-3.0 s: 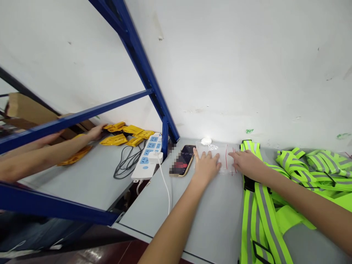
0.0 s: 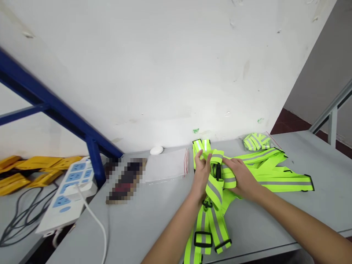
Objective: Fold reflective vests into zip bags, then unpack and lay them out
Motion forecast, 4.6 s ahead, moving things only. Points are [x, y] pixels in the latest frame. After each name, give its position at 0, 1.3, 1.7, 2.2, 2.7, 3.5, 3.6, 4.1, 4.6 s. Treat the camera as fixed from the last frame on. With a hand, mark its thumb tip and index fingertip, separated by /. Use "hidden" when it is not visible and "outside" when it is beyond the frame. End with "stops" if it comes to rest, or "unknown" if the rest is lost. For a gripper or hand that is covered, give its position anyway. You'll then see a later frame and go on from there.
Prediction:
neon reflective strap vest: [218, 176] [221, 168] [221, 162] [226, 171] [235, 177] [223, 179] [218, 177] [213, 175] [215, 181]
left hand: [211, 151]/[204, 149] [210, 169]/[205, 162] [202, 165]/[203, 153] [204, 167]/[200, 154] [209, 172]/[204, 158] [206, 176]/[200, 169] [205, 178]/[202, 173] [210, 186]/[206, 173] [200, 191]/[202, 183]
right hand: [222, 185]/[218, 160] [256, 161]/[236, 147] [258, 158]/[241, 143] [285, 162]/[266, 153] [310, 167]/[293, 157] [226, 195]/[209, 187] [225, 195]/[209, 191] [219, 192]/[216, 191] [208, 146]/[204, 142]

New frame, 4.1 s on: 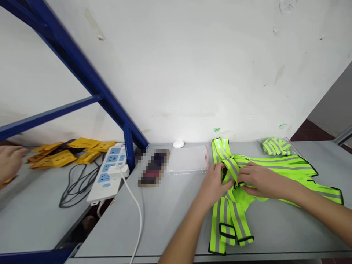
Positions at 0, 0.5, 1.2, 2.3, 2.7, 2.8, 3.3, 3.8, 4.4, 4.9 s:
neon reflective strap vest: [237, 172] [238, 178] [243, 185] [244, 176] [248, 174] [249, 174] [249, 173] [249, 173] [253, 174] [249, 173]
left hand: [232, 182]/[228, 170] [225, 185]/[227, 178] [232, 186]/[234, 177] [241, 176]/[237, 160] [237, 171]/[234, 161] [237, 171]/[234, 161] [236, 169]/[239, 158] [240, 169]/[237, 157] [242, 169]/[235, 155] [241, 170]/[238, 157]
right hand: [243, 188]/[239, 187] [231, 145]/[227, 140] [238, 171]/[233, 158] [279, 165]/[265, 158] [301, 157]/[286, 150] [302, 156]/[290, 152] [309, 150]/[298, 144] [318, 161]/[313, 148] [330, 192]/[325, 196] [318, 174]/[318, 177]

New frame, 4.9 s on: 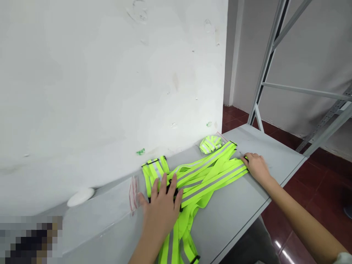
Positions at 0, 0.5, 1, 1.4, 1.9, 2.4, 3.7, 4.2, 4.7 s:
neon reflective strap vest: [193, 186] [186, 194] [183, 195] [179, 193] [180, 190] [184, 186] [172, 208] stops
neon reflective strap vest: [211, 144] [211, 144] [211, 144] [211, 144] [211, 144] [211, 144] [193, 158] [184, 178] [173, 181]
clear zip bag with red seal: [214, 143] [214, 143] [214, 143] [214, 143] [214, 143] [214, 143] [194, 155] [184, 174] [176, 178]
left hand: [179, 189]/[175, 175] [177, 192]/[173, 178] [178, 190]/[172, 181] [172, 183]/[170, 177] [173, 187]/[173, 172] [171, 187]/[173, 175] [192, 196]/[184, 176] [182, 200]/[174, 172] [155, 182]/[154, 176]
right hand: [242, 156]/[245, 157] [193, 176]/[186, 168] [193, 178]/[177, 175] [184, 183]/[173, 170] [191, 177]/[182, 165] [206, 170]/[199, 159] [204, 159]/[191, 153] [198, 177]/[186, 178] [190, 181]/[188, 163]

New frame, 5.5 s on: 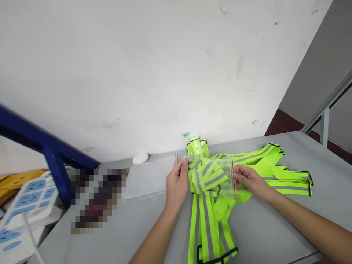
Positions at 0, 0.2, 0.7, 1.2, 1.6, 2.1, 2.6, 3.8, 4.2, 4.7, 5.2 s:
neon reflective strap vest: [208, 175] [207, 186] [199, 188] [198, 188] [210, 187] [201, 192] [216, 193] [213, 177] [214, 170] [220, 170] [240, 177]
clear zip bag with red seal: [215, 176] [212, 187] [209, 182] [210, 181] [217, 185] [209, 186] [222, 196] [219, 179] [202, 174] [191, 176] [163, 181]
left hand: [188, 161]/[190, 158] [198, 171]/[194, 165] [228, 194]/[221, 200] [222, 191]/[223, 197] [211, 186]/[214, 193] [225, 195]/[227, 199] [219, 191]/[217, 187] [187, 165]/[192, 172] [163, 161]/[171, 170] [156, 157]/[162, 165] [136, 164]/[137, 173]
right hand: [233, 174]/[233, 179] [228, 184]/[229, 188] [226, 187]/[227, 193] [227, 183]/[229, 190] [233, 181]/[238, 186] [226, 197]/[219, 188] [222, 198]/[220, 184] [238, 174]/[240, 177] [248, 163]/[248, 169] unknown

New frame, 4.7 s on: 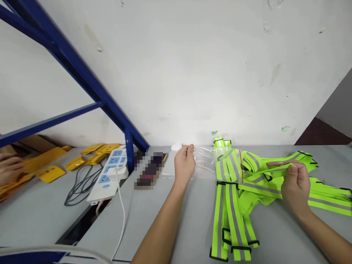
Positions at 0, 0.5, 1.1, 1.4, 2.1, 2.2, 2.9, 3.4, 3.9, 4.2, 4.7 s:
neon reflective strap vest: [242, 167] [261, 178] [257, 176] [257, 176] [257, 176] [257, 176] [257, 176] [258, 174] [260, 163] [251, 159] [251, 164]
clear zip bag with red seal: [219, 164] [194, 165] [187, 169] [167, 168] [180, 166] [178, 166] [184, 164] stops
left hand: [192, 145]/[196, 152] [177, 149]/[177, 156] [162, 138]/[168, 146] [150, 147]/[153, 146] [192, 166]/[192, 157] [189, 165]/[189, 156] [189, 162]/[184, 155] [242, 177]/[245, 180] [251, 174]/[250, 155] [220, 156]/[217, 153] [217, 182]/[224, 177]

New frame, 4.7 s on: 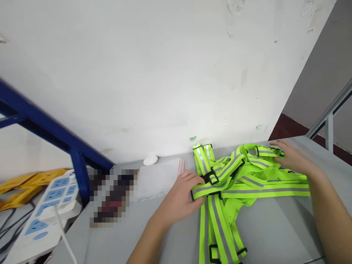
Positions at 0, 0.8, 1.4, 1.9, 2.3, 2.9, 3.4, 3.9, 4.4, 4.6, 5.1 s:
neon reflective strap vest: [234, 167] [238, 174] [245, 171] [240, 158] [224, 181] [224, 185] [222, 181] [232, 180] stops
left hand: [201, 196]/[207, 188] [219, 197]/[213, 202] [217, 190]/[218, 173] [192, 142]/[200, 133] [194, 146]/[201, 144] [194, 150]/[196, 160] [205, 148]/[202, 146] [236, 191]/[225, 164] [235, 191]/[228, 165] [232, 189]/[227, 164] [229, 188]/[226, 164]
right hand: [274, 156]/[270, 144] [259, 151]/[256, 148] [285, 143]/[277, 149] [288, 167]/[302, 169] outside outside/[220, 261] outside [246, 219]/[233, 209] [287, 167]/[277, 161] [298, 165]/[298, 159] [285, 172]/[284, 157]

